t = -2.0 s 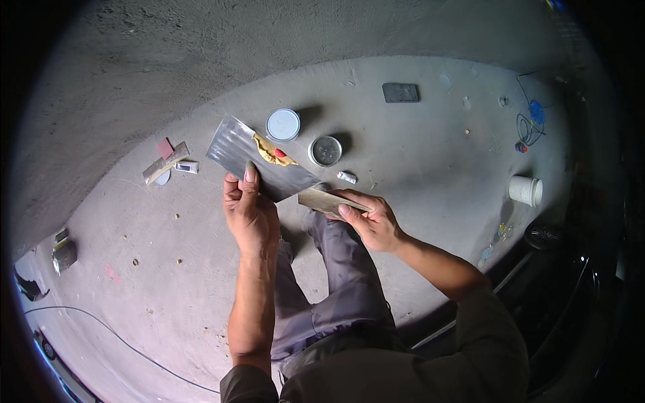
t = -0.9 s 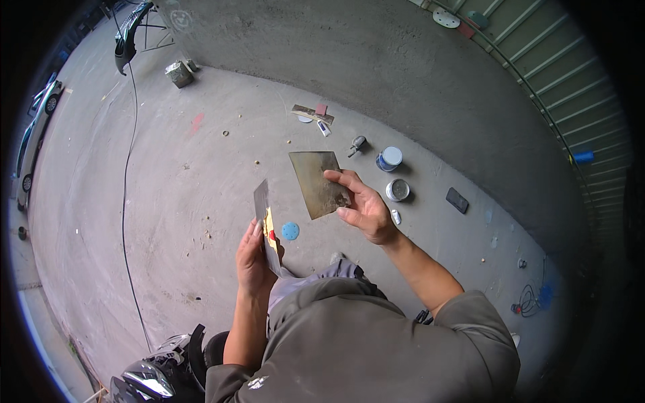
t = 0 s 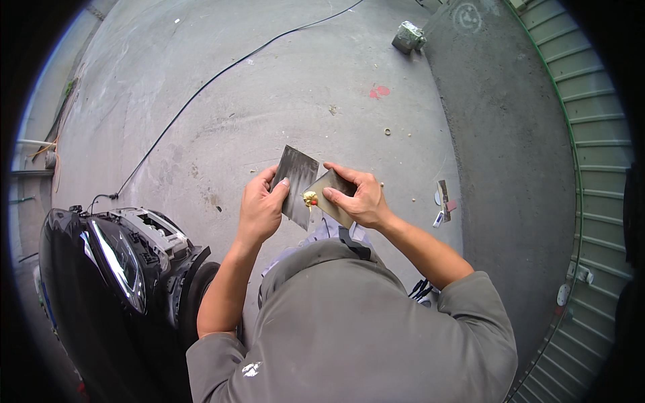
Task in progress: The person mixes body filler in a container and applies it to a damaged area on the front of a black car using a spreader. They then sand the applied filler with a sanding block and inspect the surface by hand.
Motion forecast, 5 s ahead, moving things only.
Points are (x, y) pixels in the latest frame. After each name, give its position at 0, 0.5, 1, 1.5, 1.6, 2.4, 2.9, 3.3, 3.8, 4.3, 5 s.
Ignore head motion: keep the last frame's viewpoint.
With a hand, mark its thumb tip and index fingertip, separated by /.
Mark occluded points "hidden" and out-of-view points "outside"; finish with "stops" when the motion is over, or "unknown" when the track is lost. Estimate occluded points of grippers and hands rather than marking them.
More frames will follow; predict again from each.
metal putty mixing blade: (296, 183) (234, 88) (179, 50) (121, 60) (111, 63) (78, 87) (57, 120) (49, 136) (43, 146) (39, 175) (35, 190)
beige plastic spreader: (331, 196) (278, 70) (186, 40) (129, 49) (120, 53) (79, 80) (60, 112) (47, 129) (42, 142) (35, 170) (33, 183)
left hand: (287, 178)/(292, 165) (224, 95)/(229, 87) (172, 57)/(172, 51) (116, 64)/(113, 67) (106, 67)/(104, 71) (74, 93)/(74, 96) (56, 124)/(55, 127) (47, 138)/(47, 144) (42, 150)/(42, 155) (37, 179)/(38, 182) (34, 194)/(35, 198)
right hand: (327, 194)/(327, 168) (293, 81)/(269, 77) (200, 40)/(188, 39) (136, 45)/(129, 49) (129, 44)/(121, 49) (84, 73)/(80, 77) (65, 104)/(60, 111) (51, 122)/(47, 127) (45, 134)/(42, 139) (37, 162)/(35, 168) (35, 175)/(31, 182)

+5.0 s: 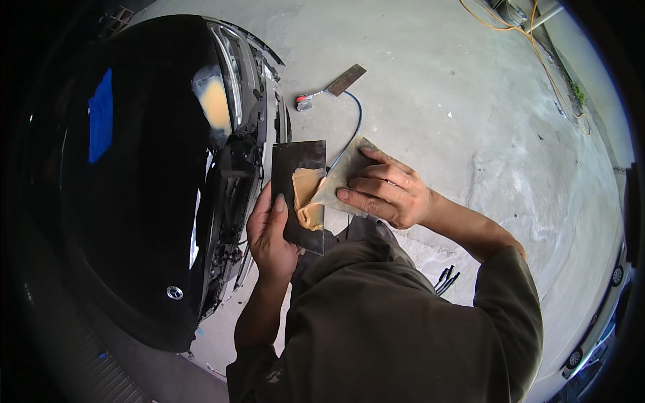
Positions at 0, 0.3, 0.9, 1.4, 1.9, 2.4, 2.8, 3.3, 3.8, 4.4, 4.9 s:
metal putty mixing blade: (300, 193) (322, 187) (314, 167) (287, 169) (283, 162) (283, 151) (301, 146) (314, 147) (261, 129) (313, 163) (302, 155)
beige plastic spreader: (345, 179) (379, 150) (345, 195) (353, 198) (345, 190) (346, 175) (344, 159) (355, 140) (348, 170) (377, 149) (358, 155)
left hand: (276, 203)/(278, 177) (299, 194)/(300, 167) (289, 171)/(289, 149) (273, 181)/(262, 157) (270, 176)/(259, 154) (279, 163)/(267, 142) (286, 161)/(272, 138) (306, 171)/(287, 134) (260, 152)/(239, 128) (292, 173)/(284, 148) (288, 165)/(274, 142)
right hand: (367, 206)/(340, 191) (386, 151)/(383, 116) (362, 222)/(341, 212) (367, 215)/(336, 217) (364, 212)/(331, 213) (369, 201)/(332, 193) (372, 190)/(339, 176) (376, 181)/(341, 162) (374, 186)/(346, 180) (401, 173)/(370, 160) (380, 186)/(343, 176)

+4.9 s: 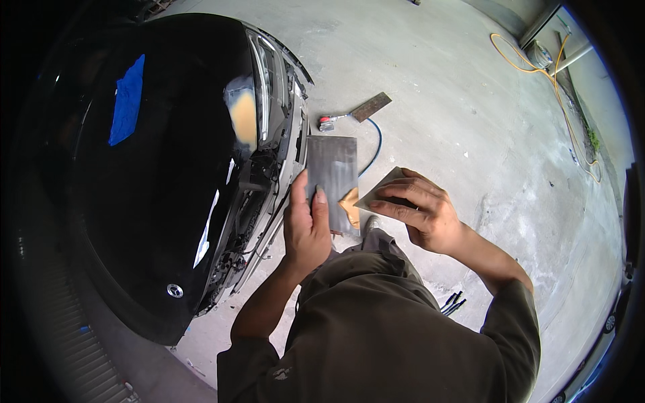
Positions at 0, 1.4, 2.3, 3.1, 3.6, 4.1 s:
metal putty mixing blade: (334, 183) (349, 171) (251, 176) (199, 181) (204, 186) (198, 191)
beige plastic spreader: (383, 191) (391, 205) (305, 181) (254, 110) (254, 107) (255, 115)
left hand: (320, 191)/(310, 167) (340, 192)/(322, 163) (233, 190)/(233, 166) (199, 198)/(188, 182) (204, 203)/(191, 185) (207, 206)/(192, 190)
right hand: (397, 221)/(368, 209) (403, 234)/(377, 228) (317, 213)/(285, 197) (266, 123)/(240, 114) (263, 121)/(238, 112) (260, 134)/(240, 120)

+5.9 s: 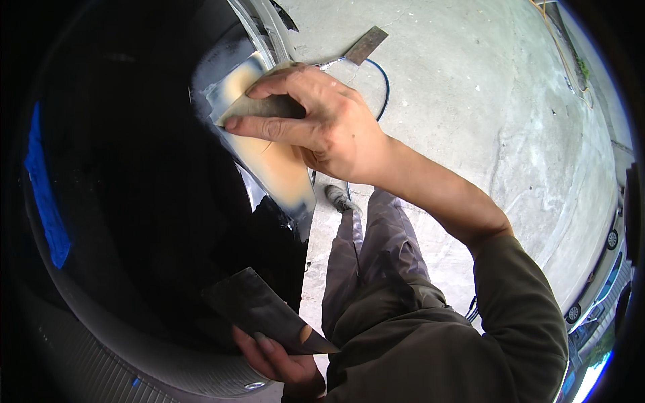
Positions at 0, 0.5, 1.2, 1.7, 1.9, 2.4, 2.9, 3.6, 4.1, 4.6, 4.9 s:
metal putty mixing blade: (264, 312) (265, 313) (264, 318) (268, 317) (285, 283) (305, 248) (213, 279) (240, 321) (238, 319) (239, 315) (247, 312)
beige plastic spreader: (257, 104) (238, 81) (304, 162) (323, 208) (382, 242) (431, 204) (373, 253) (266, 117) (246, 80) (297, 141) (312, 174)
left hand: (272, 338)/(243, 324) (275, 327)/(242, 327) (267, 327)/(263, 336) (284, 327)/(267, 337) (307, 306)/(280, 306) (284, 285)/(265, 234) (238, 306)/(194, 290) (263, 325)/(239, 344) (261, 335)/(238, 344) (253, 324)/(245, 338) (256, 321)/(253, 332)
right hand: (277, 128)/(229, 130) (265, 101)/(217, 101) (309, 202)/(275, 193) (329, 248)/(301, 239) (374, 292)/(361, 299) (434, 261)/(406, 253) (380, 276)/(345, 294) (296, 133)/(231, 140) (268, 105)/(222, 101) (308, 176)/(267, 168) (314, 214)/(288, 202)

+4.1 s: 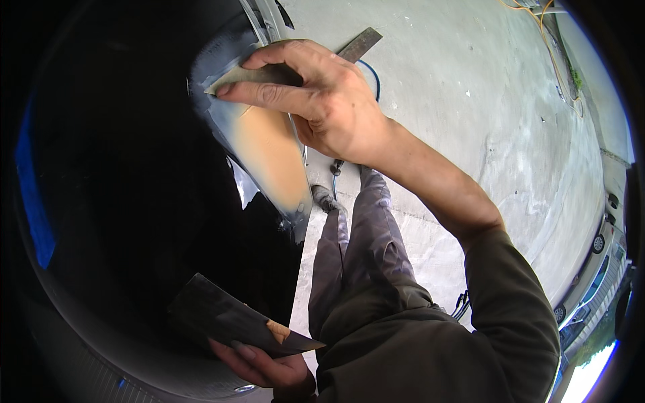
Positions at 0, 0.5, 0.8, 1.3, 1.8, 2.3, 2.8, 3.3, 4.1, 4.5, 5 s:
metal putty mixing blade: (234, 316) (236, 313) (244, 309) (254, 305) (257, 306) (318, 235) (270, 230) (230, 312) (222, 312) (225, 308) (243, 311)
beige plastic spreader: (250, 79) (296, 142) (308, 175) (327, 187) (316, 206) (401, 274) (387, 236) (253, 72) (259, 58) (243, 48) (288, 119)
left hand: (257, 332)/(236, 342) (248, 322)/(243, 336) (251, 318)/(251, 330) (264, 316)/(263, 327) (269, 312)/(260, 328) (311, 280)/(295, 238) (275, 289)/(225, 253) (251, 319)/(228, 341) (243, 332)/(221, 343) (244, 330)/(209, 334) (261, 318)/(243, 333)
right hand: (269, 105)/(226, 98) (304, 177)/(267, 168) (309, 214)/(285, 201) (319, 226)/(300, 212) (321, 242)/(295, 232) (397, 321)/(385, 336) (391, 291)/(368, 292) (299, 92)/(238, 92) (293, 75)/(227, 73) (256, 82)/(217, 65) (303, 157)/(261, 140)

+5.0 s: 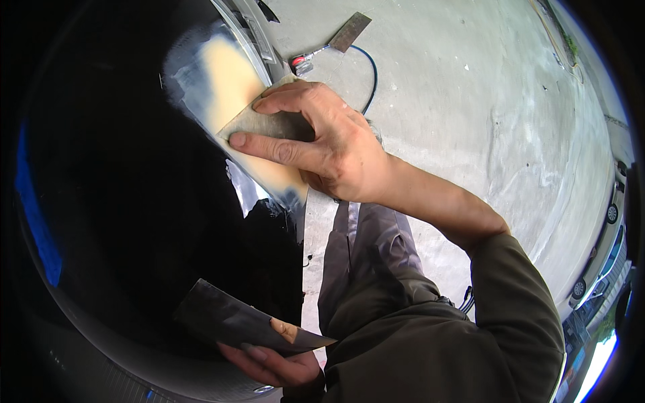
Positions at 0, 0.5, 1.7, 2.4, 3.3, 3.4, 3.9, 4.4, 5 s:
metal putty mixing blade: (244, 320) (247, 306) (259, 303) (265, 316) (274, 324) (277, 324) (355, 261) (399, 216) (380, 235)
beige plastic spreader: (264, 119) (306, 178) (217, 60) (266, 131) (302, 208) (303, 209) (434, 288) (451, 199) (313, 53)
left hand: (265, 325)/(244, 343) (260, 316)/(252, 330) (280, 310)/(261, 328) (278, 323)/(272, 339) (282, 331)/(283, 346) (285, 331)/(289, 347) (344, 289)/(331, 255) (382, 231)/(384, 196) (354, 263)/(336, 222)
right hand: (289, 155)/(236, 147) (317, 220)/(283, 210) (243, 75)/(194, 75) (282, 166)/(239, 161) (307, 247)/(280, 238) (307, 248)/(282, 242) (421, 330)/(425, 349) (452, 231)/(439, 229) (366, 75)/(339, 56)

